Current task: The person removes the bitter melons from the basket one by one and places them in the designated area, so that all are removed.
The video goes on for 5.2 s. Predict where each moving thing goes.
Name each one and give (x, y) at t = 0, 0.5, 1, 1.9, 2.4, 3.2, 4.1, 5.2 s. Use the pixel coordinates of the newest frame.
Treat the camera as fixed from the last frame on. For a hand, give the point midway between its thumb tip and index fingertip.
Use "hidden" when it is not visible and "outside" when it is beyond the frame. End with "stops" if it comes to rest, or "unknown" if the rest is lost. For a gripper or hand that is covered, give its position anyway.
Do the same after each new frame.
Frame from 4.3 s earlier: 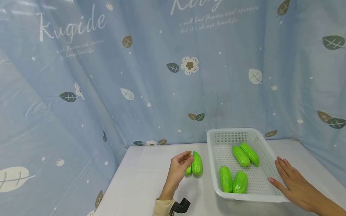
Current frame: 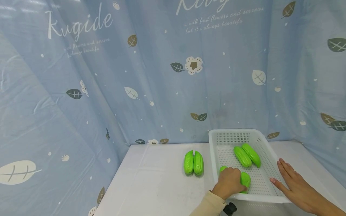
green bitter melon: (245, 181) (247, 181) (248, 179) (248, 179) (248, 177) (247, 172) (217, 159) (186, 153)
left hand: (244, 190) (246, 187) (249, 183) (250, 180) (250, 176) (244, 169) (212, 157) (180, 152)

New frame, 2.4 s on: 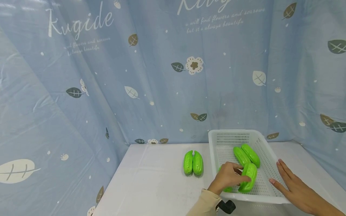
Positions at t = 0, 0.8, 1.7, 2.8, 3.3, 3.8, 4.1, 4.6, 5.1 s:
green bitter melon: (248, 178) (246, 173) (217, 159) (186, 153) (180, 153) (178, 154) (177, 157) (178, 159) (179, 160)
left hand: (250, 176) (243, 169) (212, 157) (180, 152) (174, 151) (172, 153) (172, 156) (173, 158) (174, 159)

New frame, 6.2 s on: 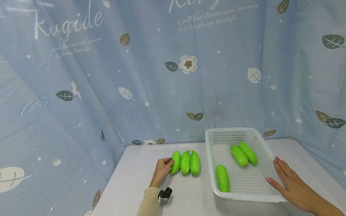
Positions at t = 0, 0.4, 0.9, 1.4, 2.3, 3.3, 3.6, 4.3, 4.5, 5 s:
left hand: (172, 161) (172, 161) (171, 160) (165, 157) (182, 148) (208, 144) (216, 140) (230, 141) (230, 142) (232, 145)

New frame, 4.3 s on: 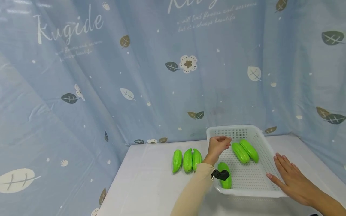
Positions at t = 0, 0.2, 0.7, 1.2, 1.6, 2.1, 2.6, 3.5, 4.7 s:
green bitter melon: (241, 153) (241, 153) (241, 153) (241, 153) (241, 153) (241, 153) (242, 153) (239, 147) (218, 143)
left hand: (231, 139) (231, 140) (233, 143) (234, 145) (237, 150) (239, 152) (241, 153) (238, 146) (214, 141)

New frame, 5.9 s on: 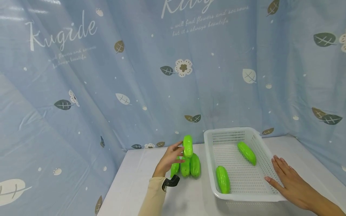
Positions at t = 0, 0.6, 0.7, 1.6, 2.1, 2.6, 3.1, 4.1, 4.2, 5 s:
green bitter melon: (188, 146) (172, 150) (170, 151) (164, 161) (165, 164) (166, 164) stops
left hand: (182, 146) (166, 150) (164, 151) (158, 161) (159, 163) (160, 164) (161, 164) (160, 162) (158, 161) (167, 149)

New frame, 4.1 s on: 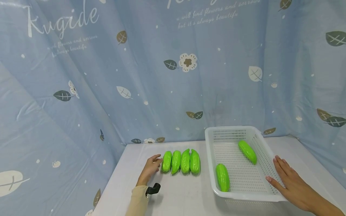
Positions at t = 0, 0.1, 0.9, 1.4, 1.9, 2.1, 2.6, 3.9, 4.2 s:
left hand: (159, 158) (158, 157) (168, 145) (191, 133) (215, 129) (223, 130) (236, 137) (243, 151) (245, 153)

